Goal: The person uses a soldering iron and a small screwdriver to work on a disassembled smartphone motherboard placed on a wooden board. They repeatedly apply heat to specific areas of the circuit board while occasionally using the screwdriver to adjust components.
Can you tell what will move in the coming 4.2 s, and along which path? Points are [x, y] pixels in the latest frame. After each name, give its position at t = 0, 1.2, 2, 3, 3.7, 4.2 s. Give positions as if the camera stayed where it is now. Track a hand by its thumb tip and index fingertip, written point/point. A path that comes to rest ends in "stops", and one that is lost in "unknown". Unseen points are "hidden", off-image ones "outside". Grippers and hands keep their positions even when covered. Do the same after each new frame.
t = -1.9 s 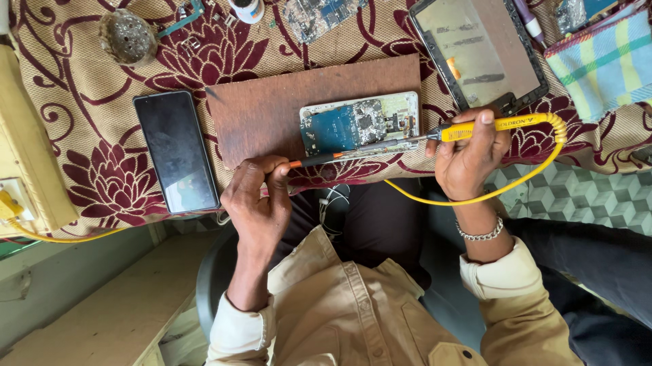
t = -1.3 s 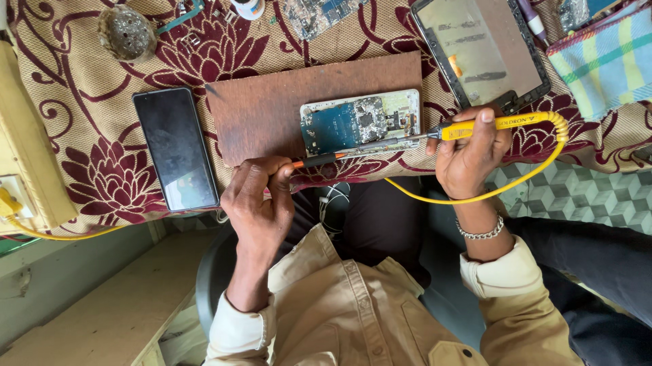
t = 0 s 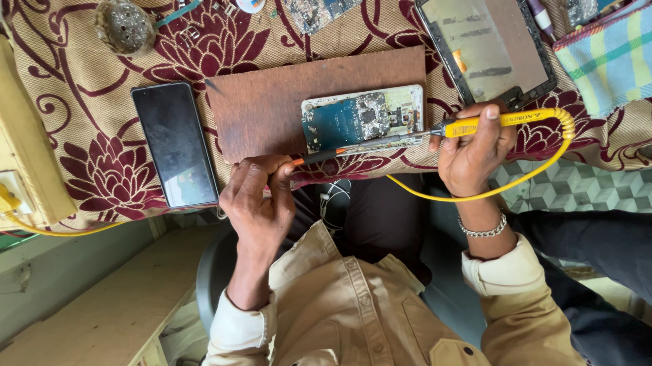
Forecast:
yellow soldering iron: [459, 128] [463, 126] [460, 126] [463, 126] [477, 121] [472, 126]
right hand: [489, 119]/[467, 118] [505, 105]/[469, 118] [500, 103]/[466, 120] [505, 102]/[472, 116] [523, 100]/[487, 112] [513, 101]/[479, 119]

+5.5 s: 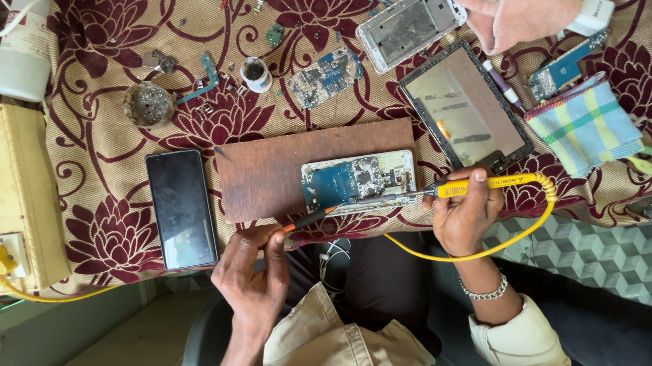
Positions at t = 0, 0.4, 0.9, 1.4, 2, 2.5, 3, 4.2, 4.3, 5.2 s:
small black and orange screwdriver: [310, 219] [317, 213] [316, 208] [313, 211] [322, 209] [325, 209] [322, 211] [324, 217] [324, 217] [328, 221]
left hand: [277, 228]/[273, 225] [285, 225]/[282, 221] [283, 222]/[280, 217] [283, 225]/[279, 220] [293, 225]/[290, 218] [302, 224]/[299, 217] [298, 227]/[292, 219] [302, 236]/[297, 228] [302, 236]/[297, 229] [307, 242]/[299, 239]
right hand: [472, 180]/[452, 177] [453, 189]/[459, 175] [488, 173]/[454, 183] [487, 176]/[454, 181] [486, 177]/[457, 184] [495, 178]/[462, 184] [495, 177]/[460, 182] [486, 177]/[463, 186] [485, 177]/[464, 186] [480, 176]/[461, 185]

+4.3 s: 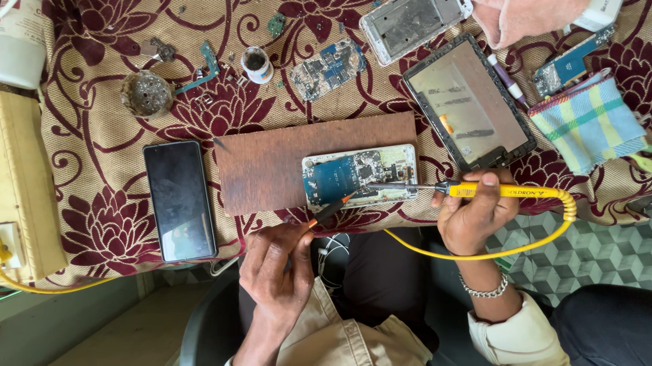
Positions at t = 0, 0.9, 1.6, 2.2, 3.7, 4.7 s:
left hand: [306, 230]/[302, 222] [312, 236]/[304, 232] [301, 231]/[295, 225] [307, 234]/[300, 228] [311, 238]/[303, 235] [315, 235]/[308, 230]
right hand: [494, 173]/[471, 183] [489, 172]/[468, 182] [460, 189]/[477, 178] [478, 178]/[477, 171] stops

